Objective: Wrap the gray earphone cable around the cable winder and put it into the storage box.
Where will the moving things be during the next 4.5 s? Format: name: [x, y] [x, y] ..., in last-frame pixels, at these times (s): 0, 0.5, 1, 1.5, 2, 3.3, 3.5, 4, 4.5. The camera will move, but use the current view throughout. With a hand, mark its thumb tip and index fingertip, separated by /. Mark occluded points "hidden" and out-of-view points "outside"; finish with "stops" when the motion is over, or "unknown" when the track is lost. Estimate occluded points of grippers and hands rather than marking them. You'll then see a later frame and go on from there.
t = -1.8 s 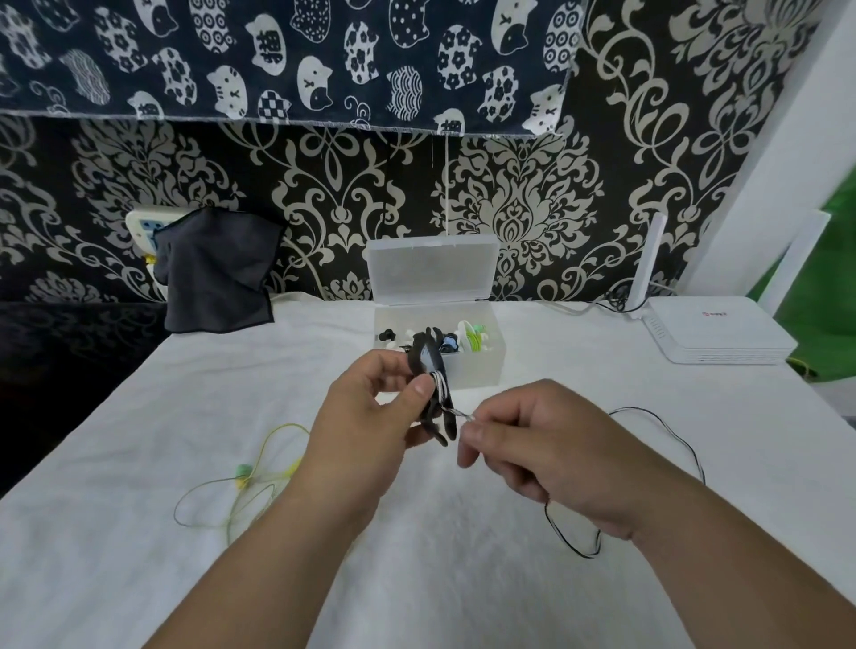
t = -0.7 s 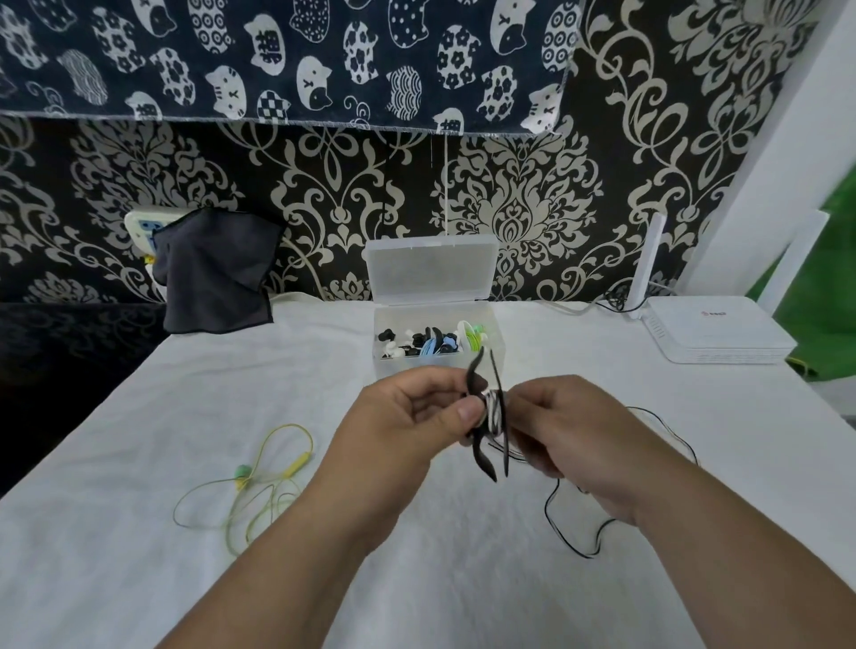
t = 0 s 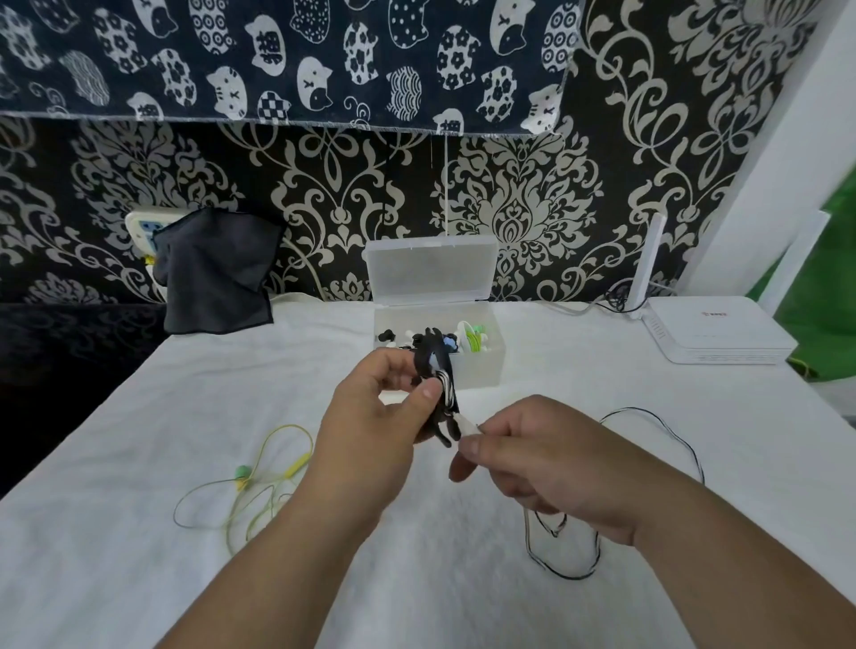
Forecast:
black cable winder: [436, 385] [482, 432] [496, 427] [500, 445] [506, 431] [427, 385] [450, 401] [493, 452] [453, 391]
gray striped earphone cable: [455, 408] [501, 427] [505, 428] [508, 432] [506, 420] [436, 392] [458, 401] [502, 437] [453, 385]
left hand: [432, 381]/[435, 375] [474, 423]/[490, 405] [488, 414]/[510, 408] [491, 426]/[513, 419] [497, 414]/[512, 418] [418, 373]/[423, 374] [437, 394]/[446, 388] [488, 438]/[505, 428] [442, 383]/[458, 373]
right hand: [458, 443]/[455, 483] [514, 365]/[520, 388] [523, 352]/[515, 390] [505, 361]/[521, 407] [513, 346]/[507, 377] [460, 429]/[462, 473] [491, 381]/[490, 423] [519, 356]/[515, 375] [480, 419]/[487, 468]

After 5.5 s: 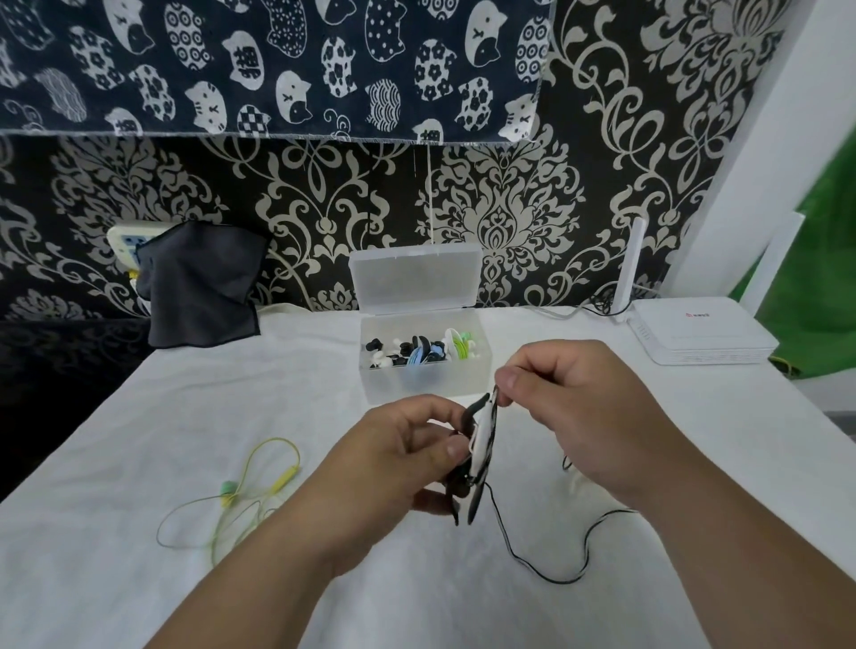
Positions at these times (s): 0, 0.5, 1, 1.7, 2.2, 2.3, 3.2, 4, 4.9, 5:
black cable winder: [472, 458] [461, 417] [430, 409] [486, 449] [414, 402] [425, 409] [489, 476] [448, 407] [447, 441] [451, 447]
gray striped earphone cable: [481, 444] [462, 405] [435, 403] [487, 435] [417, 392] [432, 399] [495, 457] [445, 396] [461, 434] [467, 438]
left hand: [463, 441]/[477, 438] [449, 412]/[463, 401] [423, 406]/[430, 405] [486, 437]/[494, 424] [405, 393]/[413, 392] [414, 402]/[421, 398] [487, 456]/[500, 448] [440, 403]/[460, 392] [442, 432]/[447, 426] [449, 435]/[454, 431]
right hand: [502, 370]/[508, 409] [484, 407]/[492, 451] [450, 455]/[471, 500] [498, 387]/[504, 431] [447, 454]/[452, 510] [445, 454]/[450, 506] [497, 370]/[510, 416] [466, 428]/[484, 469] [498, 386]/[500, 431] [494, 384]/[499, 433]

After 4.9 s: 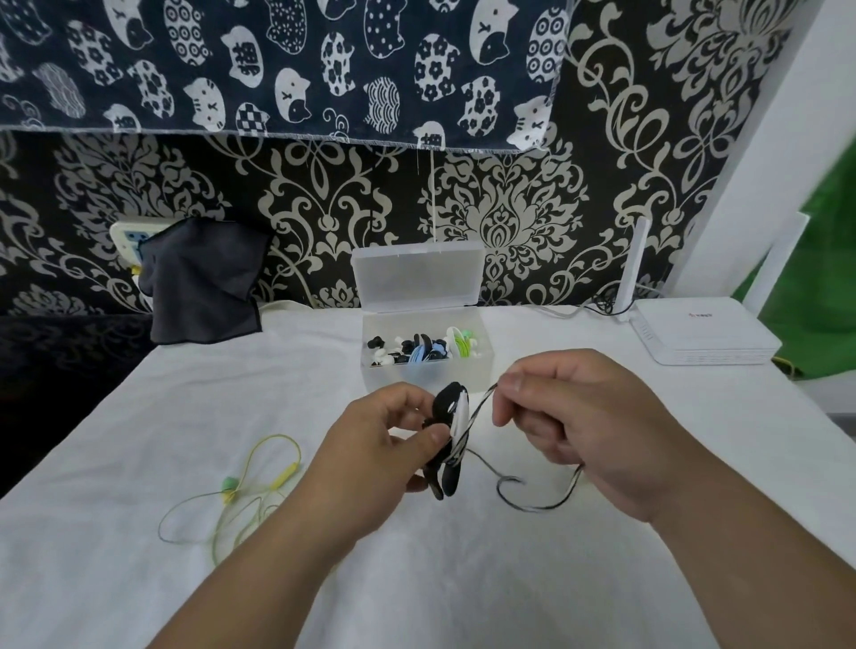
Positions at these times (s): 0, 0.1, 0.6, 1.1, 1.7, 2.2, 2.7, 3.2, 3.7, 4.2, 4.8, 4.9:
black cable winder: [448, 439] [452, 445] [448, 433] [461, 446] [481, 460] [435, 396] [435, 411] [481, 463] [478, 436] [420, 397] [470, 458] [478, 464]
gray striped earphone cable: [461, 432] [468, 436] [462, 425] [477, 437] [489, 441] [431, 383] [441, 399] [488, 446] [475, 420] [420, 384] [481, 445] [487, 451]
left hand: [443, 430]/[448, 424] [450, 433]/[455, 429] [438, 415]/[453, 417] [458, 428]/[471, 430] [478, 440]/[497, 436] [423, 388]/[445, 375] [423, 400]/[436, 399] [476, 439]/[481, 441] [465, 421]/[491, 418] [408, 385]/[422, 382] [463, 438]/[482, 440] [474, 442]/[488, 443]
right hand: [500, 385]/[501, 429] [496, 382]/[501, 431] [525, 381]/[561, 422] [527, 370]/[561, 407] [501, 376]/[518, 427] [461, 453]/[470, 494] [459, 428]/[460, 469] [497, 381]/[513, 402] [482, 402]/[496, 437] [447, 445]/[446, 496] [496, 391]/[508, 422] [497, 386]/[515, 411]

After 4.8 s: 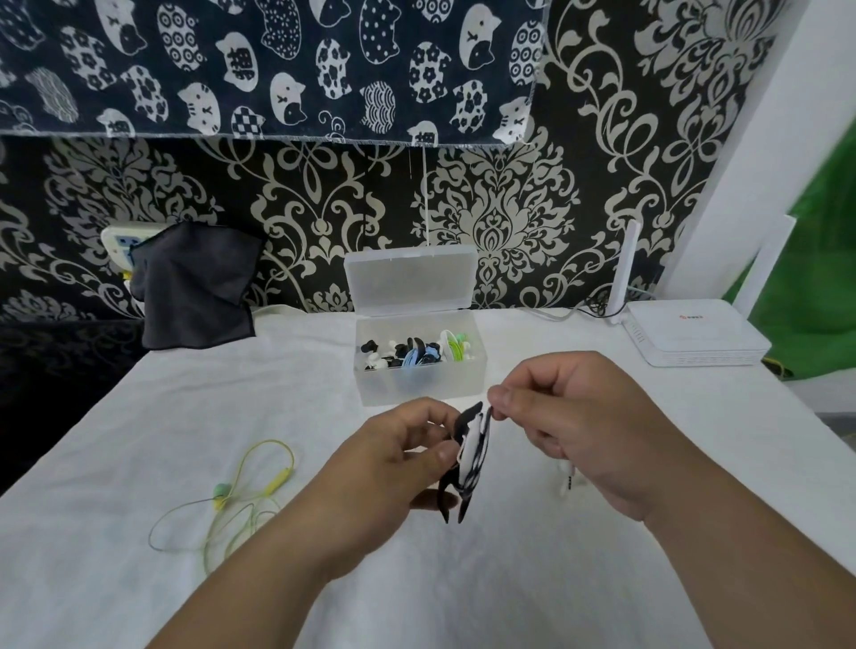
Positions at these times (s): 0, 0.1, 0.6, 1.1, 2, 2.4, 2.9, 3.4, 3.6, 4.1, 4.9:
black cable winder: [463, 462] [471, 468] [451, 409] [412, 400] [445, 422] [445, 434] [474, 453] [483, 448] [484, 451] [479, 464] [480, 465]
gray striped earphone cable: [473, 448] [479, 454] [446, 396] [411, 389] [438, 420] [440, 433] [467, 450] [483, 458] [485, 462] [480, 475] [483, 472]
left hand: [455, 442]/[474, 444] [467, 446]/[481, 447] [437, 402]/[466, 389] [398, 386]/[404, 389] [456, 435]/[472, 403] [471, 443]/[495, 428] [472, 461]/[489, 427] [472, 448]/[487, 427] [476, 450]/[485, 434] [459, 455]/[476, 447] [471, 460]/[481, 445]
right hand: [487, 395]/[500, 425] [489, 390]/[507, 414] [472, 406]/[483, 454] [441, 450]/[434, 484] [474, 412]/[463, 415] [462, 414]/[449, 430] [454, 414]/[454, 430] [462, 401]/[467, 424] [461, 399]/[466, 425] [444, 413]/[457, 438] [455, 410]/[458, 434]

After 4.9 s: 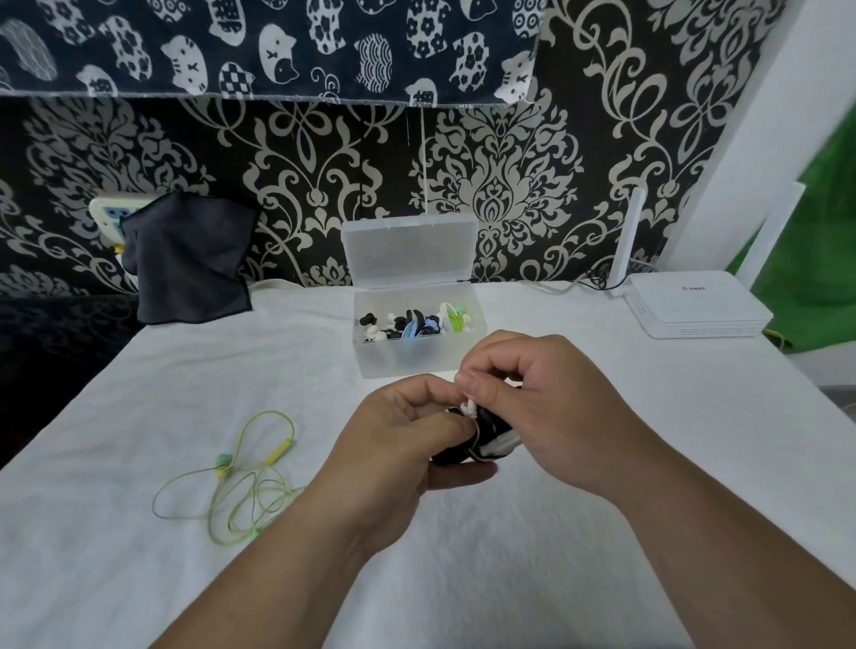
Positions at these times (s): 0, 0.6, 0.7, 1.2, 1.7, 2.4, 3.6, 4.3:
black cable winder: [481, 431] [471, 430] [474, 432] [458, 395] [469, 415] [454, 399] [446, 302] [447, 315]
gray striped earphone cable: [484, 438] [475, 436] [475, 438] [448, 399] [457, 407] [444, 402] [442, 290] [444, 313]
yellow earphone cable: [245, 482] [245, 482] [245, 482] [245, 482] [245, 482] [245, 482] [245, 482] [260, 504]
left hand: [472, 427]/[482, 412] [452, 422]/[469, 407] [453, 423]/[468, 410] [443, 391]/[450, 374] [460, 406]/[454, 362] [435, 397]/[419, 376] [337, 353]/[320, 329] [281, 445]/[276, 406]
right hand: [456, 376]/[459, 401] [432, 375]/[456, 383] [434, 373]/[458, 404] [460, 372]/[435, 366] [463, 382]/[438, 387] [455, 405]/[448, 365] [446, 296]/[459, 294] [477, 356]/[477, 365]

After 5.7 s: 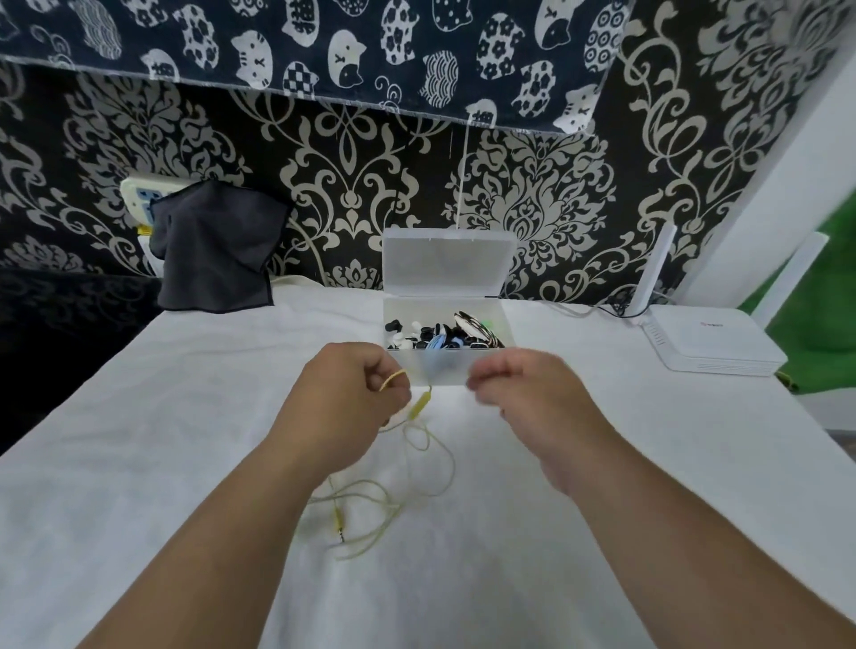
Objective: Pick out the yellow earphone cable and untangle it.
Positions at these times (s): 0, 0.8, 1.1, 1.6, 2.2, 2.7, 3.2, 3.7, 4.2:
yellow earphone cable: [395, 448] [510, 395] [514, 405] [516, 388] [539, 448] [613, 490] [582, 390] [572, 431] [595, 446]
left hand: [403, 390]/[403, 397] [408, 363]/[420, 386] [399, 337]/[412, 368] [333, 318]/[330, 346] [313, 335]/[303, 320] [551, 454]/[547, 445] [502, 465]/[494, 492] [429, 436]/[404, 377] [557, 481]/[573, 473]
right hand: [475, 394]/[463, 374] [586, 390]/[634, 413] [572, 410]/[606, 465] [600, 400]/[650, 434] [635, 364]/[623, 383] [584, 372]/[544, 364] [658, 339]/[617, 267] [637, 354]/[631, 382] [581, 419]/[580, 425]

